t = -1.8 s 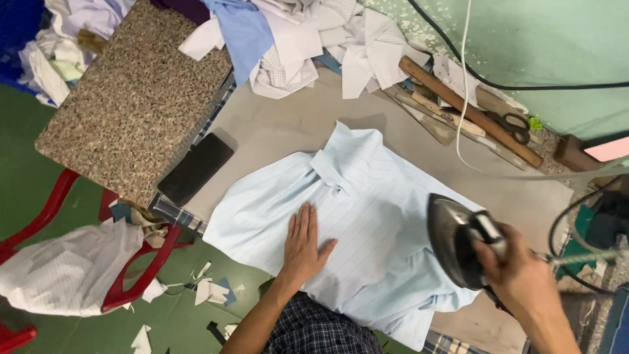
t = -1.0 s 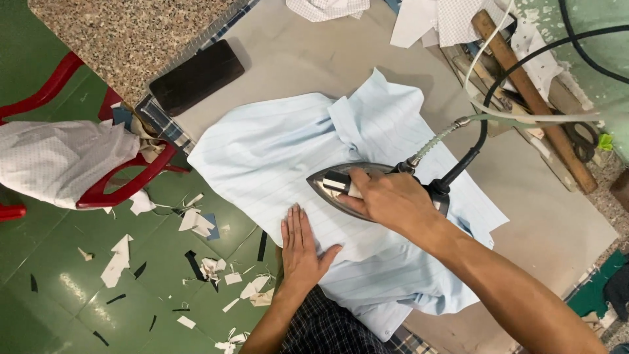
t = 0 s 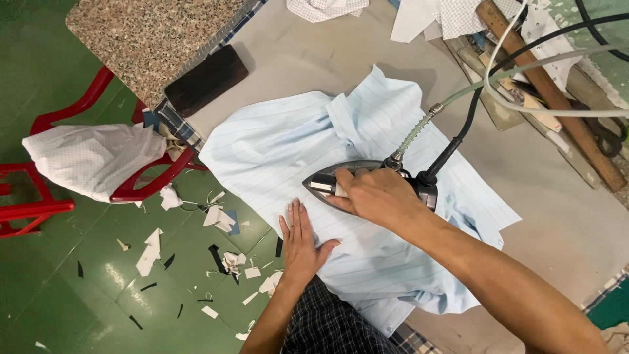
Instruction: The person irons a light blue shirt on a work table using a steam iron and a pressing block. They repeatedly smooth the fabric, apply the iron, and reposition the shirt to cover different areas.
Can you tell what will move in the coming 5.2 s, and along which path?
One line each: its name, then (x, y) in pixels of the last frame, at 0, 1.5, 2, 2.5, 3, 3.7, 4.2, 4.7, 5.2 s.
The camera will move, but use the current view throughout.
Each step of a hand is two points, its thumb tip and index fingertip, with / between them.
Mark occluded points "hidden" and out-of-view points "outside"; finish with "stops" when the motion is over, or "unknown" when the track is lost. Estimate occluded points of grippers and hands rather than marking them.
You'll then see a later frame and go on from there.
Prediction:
light blue striped shirt: (344, 218) (368, 201) (356, 201) (356, 201) (356, 201) (343, 193) (323, 174) (336, 185) (332, 207)
steam iron: (366, 189) (521, 332) (534, 335) (528, 336) stops
black smartphone: (206, 81) (206, 81) (206, 81) (243, 81) (347, 18) stops
left hand: (341, 241)/(303, 206) (396, 231)/(388, 191) (316, 163)/(301, 121) (235, 100)/(246, 73) (355, 60)/(375, 37) (307, 46)/(311, 54) (255, 85)/(268, 68) (396, 143)/(411, 122) (351, 105)/(328, 63)
right hand: (331, 201)/(350, 186) (572, 335)/(575, 338) outside (332, 281)/(357, 291) (279, 292)/(301, 306) (259, 235)/(256, 244) (341, 242)/(354, 241) (407, 293)/(406, 302) (392, 347)/(394, 348)

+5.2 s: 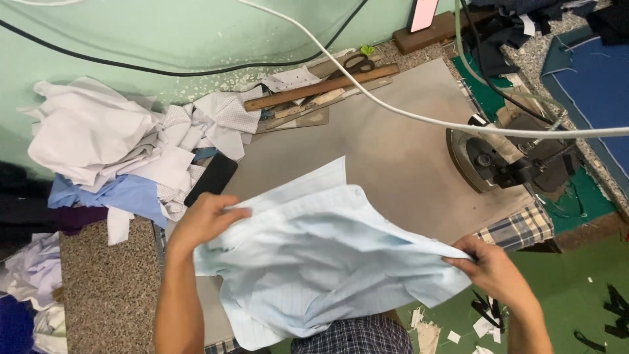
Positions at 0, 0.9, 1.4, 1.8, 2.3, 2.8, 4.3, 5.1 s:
light blue striped shirt: (319, 256) (325, 234) (328, 230) (322, 231) (314, 234) (325, 230) (303, 239) (295, 232)
steam iron: (486, 157) (486, 157) (486, 157) (486, 157) (486, 157) (486, 157) (424, 253) (298, 204)
left hand: (250, 212)/(218, 215) (212, 211)/(205, 217) (219, 238)/(211, 239) (197, 242)/(189, 249) (240, 233)/(224, 221) (317, 215)/(303, 195) (308, 292)/(276, 279) (337, 262)/(295, 250)
right hand: (449, 263)/(452, 262) (373, 283)/(391, 250) (377, 309)/(384, 265) (376, 305)/(380, 300) (361, 298)/(364, 285) (340, 214)/(337, 196) (415, 246)/(423, 231) (274, 197)/(284, 185)

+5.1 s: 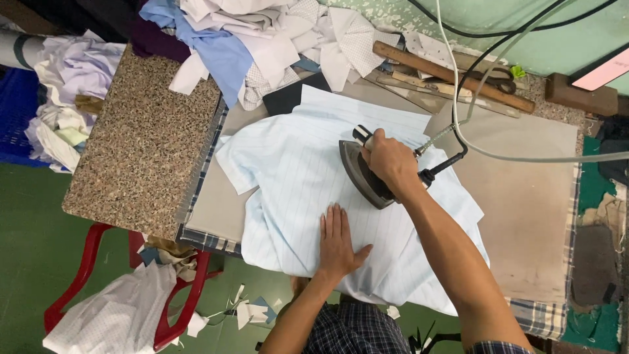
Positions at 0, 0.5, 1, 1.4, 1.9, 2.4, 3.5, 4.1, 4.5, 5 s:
light blue striped shirt: (344, 192) (347, 202) (348, 202) (349, 198) (365, 203) (388, 202) (381, 205) (376, 210) (359, 208) (351, 209)
steam iron: (375, 172) (386, 205) (385, 244) (390, 208) (419, 206) (468, 270) (540, 234) stops
left hand: (373, 244)/(344, 210) (367, 245)/(343, 213) (362, 248)/(344, 213) (367, 243)/(344, 212) (367, 243)/(345, 212) (411, 225)/(388, 193) (408, 224)/(386, 194) (378, 231)/(373, 198) (305, 199)/(319, 168) (301, 179)/(305, 171)
right hand: (364, 152)/(379, 147) (379, 183)/(395, 182) (380, 228)/(395, 228) (384, 196)/(396, 191) (412, 192)/(421, 191) (470, 255)/(478, 245) (553, 209)/(571, 225) (417, 263)/(426, 256) (357, 284)/(376, 278) (363, 277)/(366, 278)

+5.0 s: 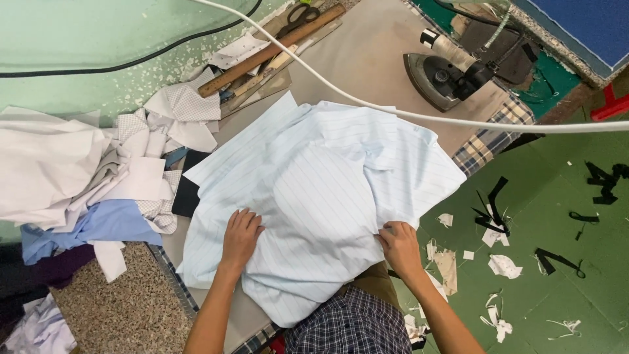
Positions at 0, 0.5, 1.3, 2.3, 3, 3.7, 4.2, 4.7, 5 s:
light blue striped shirt: (314, 206) (317, 215) (317, 215) (324, 205) (318, 203) (306, 227) (320, 204) (331, 199) (332, 192)
steam iron: (444, 74) (444, 74) (444, 74) (444, 74) (435, 77) (321, 198) (364, 169) (451, 83) (454, 59)
left hand: (264, 226)/(260, 218) (257, 248)/(256, 251) (331, 179)/(334, 162) (338, 182)/(333, 154) (342, 218)/(310, 215) (347, 288)/(319, 296) (343, 217)/(312, 219) (352, 189)/(319, 190) (313, 172)/(284, 171)
right hand: (378, 237)/(380, 234) (403, 246)/(407, 246) (338, 183)/(333, 170) (411, 121)/(413, 103) (419, 61)/(421, 52) (301, 218)/(306, 198) (344, 175)/(353, 163) (427, 69)/(441, 61) (445, 56)/(453, 32)

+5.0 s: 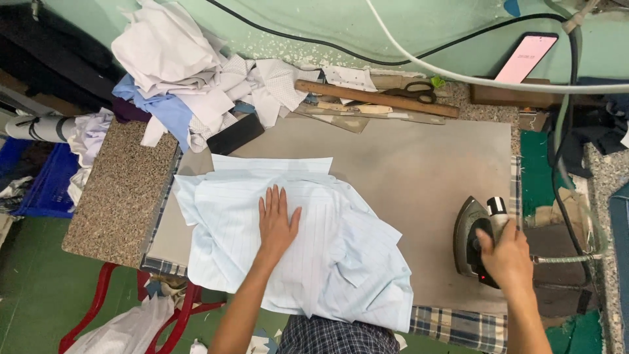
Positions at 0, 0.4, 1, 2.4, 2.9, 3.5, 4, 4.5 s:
light blue striped shirt: (295, 236) (294, 239) (286, 241) (286, 233) (285, 240) (286, 238) (286, 236) (280, 226)
left hand: (298, 209)/(282, 189) (279, 225)/(264, 207) (248, 239)/(251, 227) (218, 206)/(217, 207) (251, 222)/(249, 210) (307, 246)/(311, 225) (260, 174)/(254, 171) (253, 232)/(255, 219)
right hand: (481, 231)/(514, 220) (498, 255)/(505, 238) (363, 247)/(376, 235) (342, 235)/(344, 237) (331, 236)/(334, 231) (351, 218)/(361, 215) (327, 183)/(332, 185) (347, 248)/(355, 239)

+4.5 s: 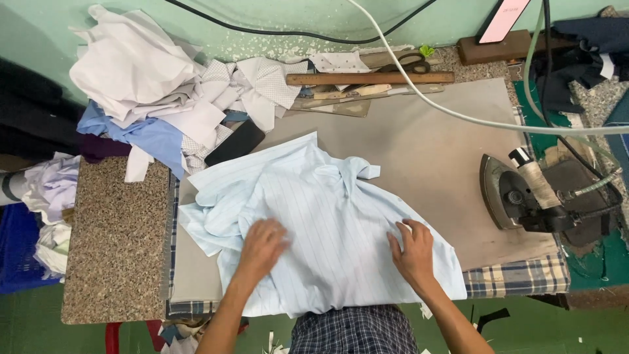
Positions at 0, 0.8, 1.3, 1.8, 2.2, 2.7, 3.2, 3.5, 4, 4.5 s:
light blue striped shirt: (319, 231) (322, 234) (324, 231) (321, 231) (320, 233) (325, 239) (321, 234) (327, 235) (333, 231) (316, 229)
steam iron: (518, 194) (518, 194) (518, 194) (518, 194) (518, 194) (518, 194) (518, 194) (518, 194) (516, 194) (483, 202)
left hand: (288, 245)/(287, 231) (324, 185)/(318, 173) (292, 171)/(290, 168) (289, 263)/(282, 255) (267, 271)/(258, 274) (339, 243)/(326, 215) (358, 228)/(349, 203) (362, 229)/(350, 203) (387, 261)/(379, 230) (338, 245)/(320, 221)
right hand: (391, 235)/(397, 224) (358, 187)/(370, 198) (363, 178)/(367, 161) (384, 301)/(374, 281) (385, 315)/(381, 310) (361, 242)/(363, 225) (352, 218)/(350, 200) (380, 223)/(383, 207) (562, 216)/(552, 201) (481, 190)/(490, 171)

